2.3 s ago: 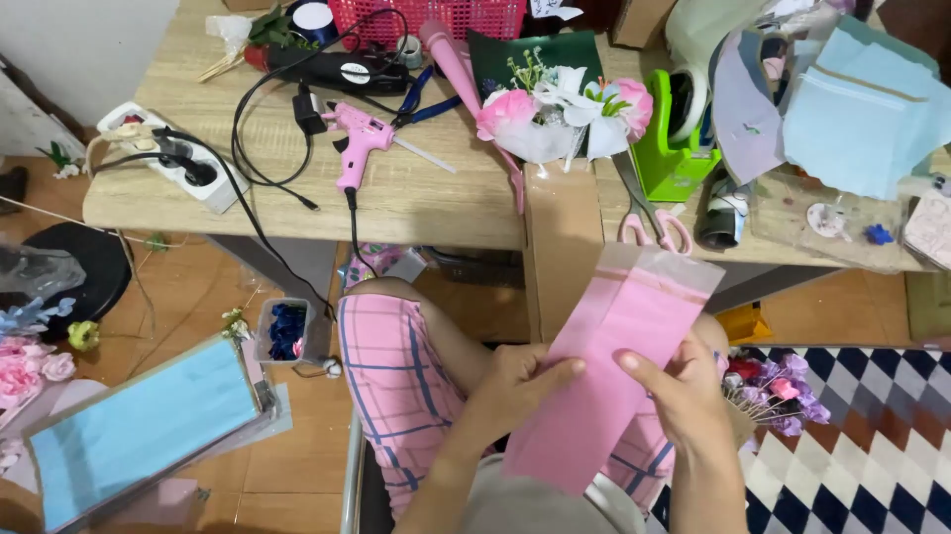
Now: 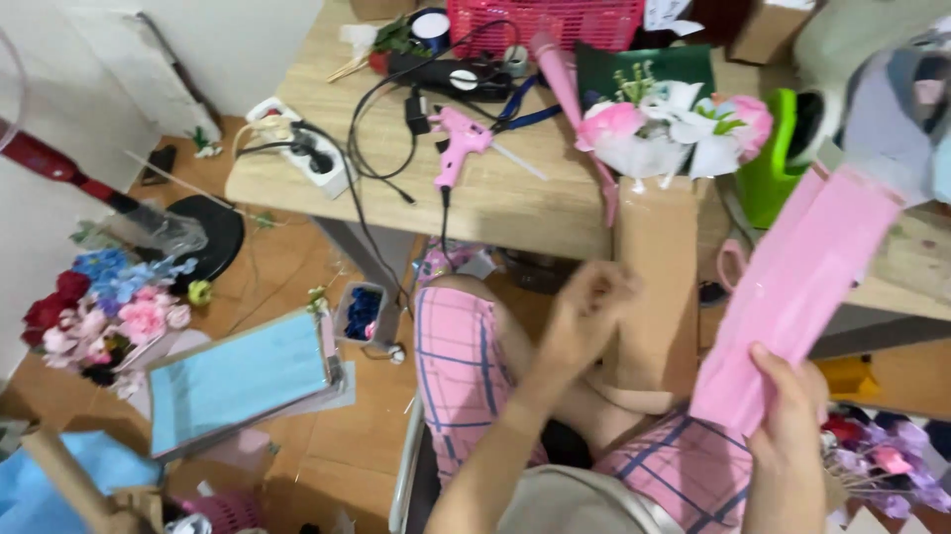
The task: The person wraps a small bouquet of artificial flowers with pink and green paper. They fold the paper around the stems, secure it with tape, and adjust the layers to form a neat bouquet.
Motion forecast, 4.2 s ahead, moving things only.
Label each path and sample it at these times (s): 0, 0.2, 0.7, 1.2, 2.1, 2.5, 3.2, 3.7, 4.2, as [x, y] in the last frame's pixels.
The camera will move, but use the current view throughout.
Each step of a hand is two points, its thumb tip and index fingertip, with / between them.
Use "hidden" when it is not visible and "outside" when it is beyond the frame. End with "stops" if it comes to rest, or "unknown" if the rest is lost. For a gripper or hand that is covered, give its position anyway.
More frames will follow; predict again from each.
folded pink wrapping paper sheet: [795, 289] [766, 242] [732, 302] [752, 311] [713, 230] [699, 224] stops
artificial flower bouquet with green backing and cardboard stem: [657, 156] [657, 156] [628, 234] [604, 258] [605, 290] [605, 298] [610, 308] [614, 304] [622, 308]
left hand: [636, 295]/[630, 294] [625, 271]/[579, 257] [613, 332]/[579, 270] [580, 294]/[574, 277] [584, 338]/[571, 322] [594, 344]/[583, 327] [599, 354]/[582, 326] [603, 351]/[588, 330] [608, 358]/[575, 320]
right hand: [752, 350]/[758, 328] [720, 293]/[722, 284] [697, 348]/[687, 320] [704, 358]/[696, 343] [647, 314]/[652, 304] [641, 311]/[646, 296] [644, 310]/[651, 294] [651, 311]/[649, 299] [653, 342]/[658, 339]

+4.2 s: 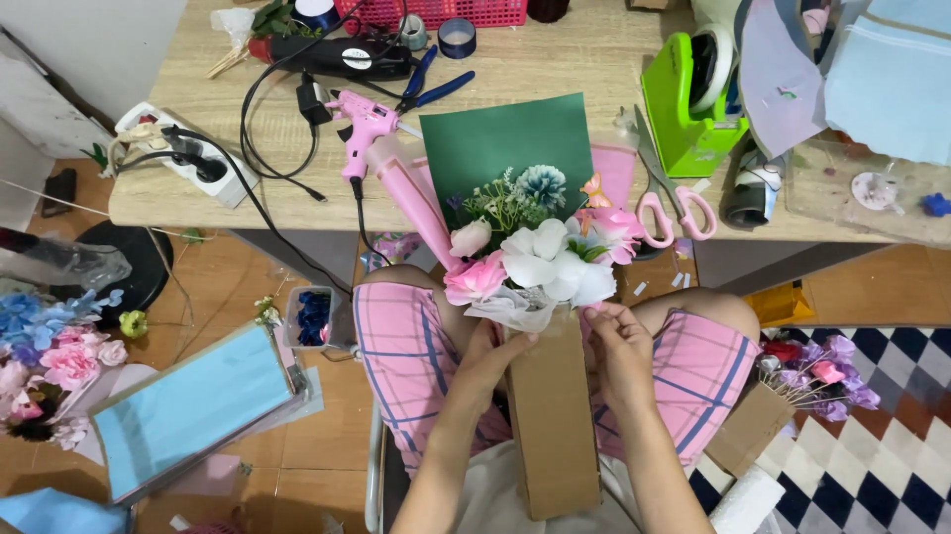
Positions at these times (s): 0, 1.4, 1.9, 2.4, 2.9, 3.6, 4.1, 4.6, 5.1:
folded pink wrapping paper sheet: [612, 181] hidden [537, 167] [533, 169] [520, 169] [461, 200] [565, 248] [572, 257] [556, 258]
artificial flower bouquet with green backing and cardboard stem: [542, 285] [596, 257] [611, 262] [608, 262] [597, 261] [556, 276] [588, 330] [598, 337] [594, 338]
left hand: [543, 334]/[510, 299] [590, 349]/[515, 283] [572, 351]/[563, 311] [563, 311]/[539, 295] [565, 319]/[540, 299] [541, 335]/[499, 315] [568, 379]/[523, 345] [573, 392]/[526, 349] [560, 390]/[513, 352]
right hand: [585, 311]/[589, 307] [592, 330]/[595, 308] [629, 332]/[583, 296] [615, 327]/[578, 303] [606, 326]/[575, 312] [589, 332]/[568, 322] [583, 157]/[620, 125] [501, 44]/[567, 88] outside/[723, 21]

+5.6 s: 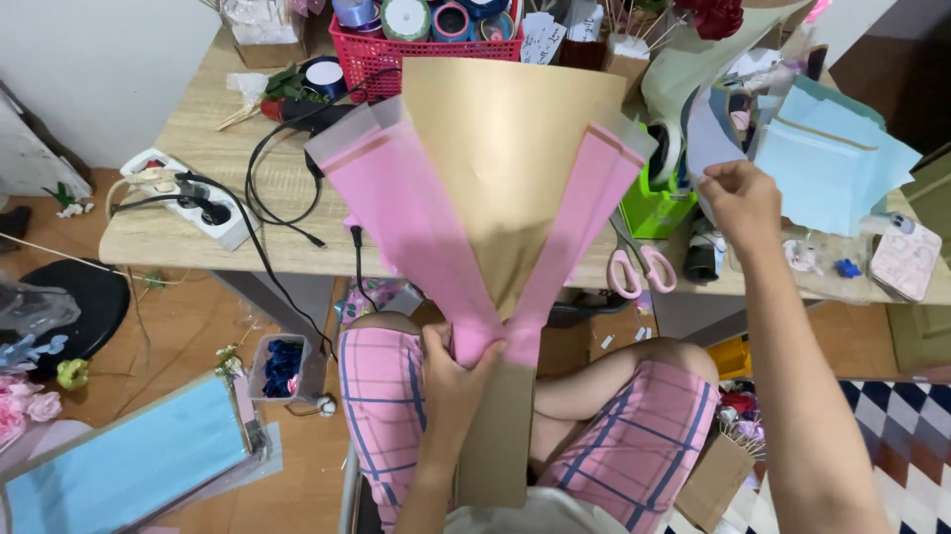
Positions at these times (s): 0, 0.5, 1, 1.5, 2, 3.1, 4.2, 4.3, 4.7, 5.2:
folded pink wrapping paper sheet: [416, 223] [415, 215] [420, 217] [424, 220] [441, 221] [439, 223] [441, 222] [440, 223] [441, 222] [482, 237]
artificial flower bouquet with green backing and cardboard stem: [505, 289] [503, 281] [509, 286] [507, 290] [519, 294] [518, 294] [520, 301] [519, 302] [523, 295] [541, 305]
left hand: [503, 347]/[456, 333] [504, 322]/[455, 316] [511, 331]/[461, 321] [501, 340]/[463, 328] [521, 346]/[469, 329] [517, 351]/[467, 334] [470, 342]/[475, 342] [472, 342]/[477, 344] [475, 338]/[477, 335] [496, 343]/[492, 343]
right hand: [704, 178]/[706, 174] [682, 183]/[697, 169] [680, 218]/[692, 215] [681, 244]/[685, 256] [516, 347]/[523, 345] [529, 339]/[569, 344] [528, 367]/[513, 344] [526, 367]/[510, 342] [543, 367]/[565, 343] [552, 350]/[569, 323]

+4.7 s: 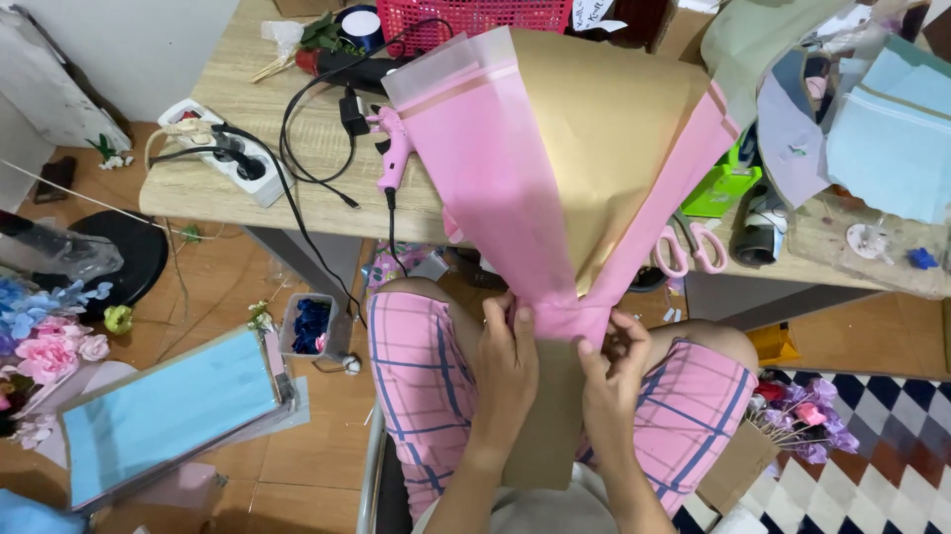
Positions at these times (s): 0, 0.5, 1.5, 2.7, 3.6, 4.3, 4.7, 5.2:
folded pink wrapping paper sheet: [490, 185] [531, 204] [589, 217] [594, 212] [594, 209] [639, 211] [688, 225] [700, 222]
artificial flower bouquet with green backing and cardboard stem: [572, 267] [589, 279] [548, 284] [554, 271] [554, 268] [587, 274] [601, 284] [604, 285]
left hand: [521, 310]/[520, 306] [541, 316]/[535, 315] [556, 328]/[519, 294] [543, 327]/[516, 282] [546, 323]/[526, 284] [571, 332]/[557, 328] [589, 354]/[563, 327] [599, 356]/[560, 319]
right hand: [589, 343]/[613, 320] [598, 326]/[616, 300] [588, 320]/[576, 298] [733, 150]/[750, 142] [737, 198]/[743, 201] [632, 367]/[619, 356] [602, 353]/[591, 344] [591, 341]/[600, 362]

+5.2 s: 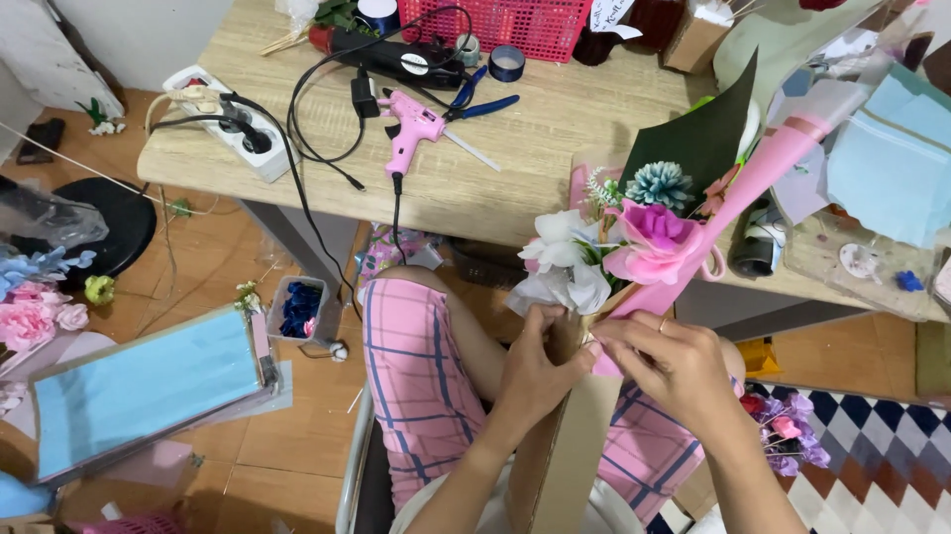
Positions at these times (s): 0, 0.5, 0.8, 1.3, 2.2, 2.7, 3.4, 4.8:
folded pink wrapping paper sheet: [713, 223] [777, 200] [769, 195] [690, 213] [740, 212] [801, 251] [551, 192] [567, 194]
artificial flower bouquet with green backing and cardboard stem: [612, 279] [609, 275] [609, 273] [600, 278] [613, 274] [630, 281] [544, 275] [561, 271]
left hand: [602, 349]/[563, 312] [595, 346]/[553, 303] [595, 348]/[549, 302] [595, 347]/[566, 311] [593, 351]/[561, 321] [599, 367]/[565, 314] [517, 330]/[519, 298] [536, 328]/[543, 309]
right hand: [598, 333]/[605, 354] [603, 336]/[639, 315] [604, 334]/[667, 317] [638, 330]/[652, 331] [646, 335]/[602, 331] [617, 359]/[584, 339] [794, 204]/[799, 185] [773, 240]/[756, 244]

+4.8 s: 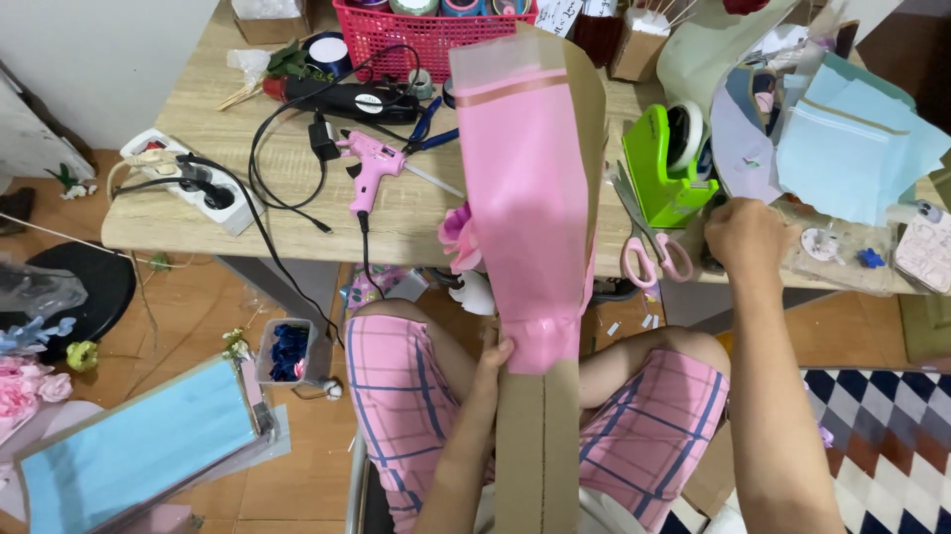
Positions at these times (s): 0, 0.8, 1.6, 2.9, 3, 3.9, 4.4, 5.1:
folded pink wrapping paper sheet: [523, 208] [612, 224] [589, 227] [480, 227] [485, 224] [743, 180] [740, 195] [757, 309]
artificial flower bouquet with green backing and cardboard stem: [528, 282] [549, 284] [534, 286] [543, 292] [544, 288] [574, 268] [575, 294] [588, 334]
left hand: [508, 340]/[515, 321] [536, 344]/[523, 325] [529, 338]/[496, 295] [502, 339]/[544, 321] [504, 336]/[551, 322] [555, 367]/[531, 326] [497, 383]/[446, 322] [480, 445]/[464, 384]
right hand: [727, 229]/[713, 234] [562, 346]/[577, 351] [573, 366]/[578, 352] [595, 331]/[609, 320] [603, 329]/[615, 322] [562, 360]/[590, 309] [565, 384]/[578, 339] [696, 312]/[705, 284]

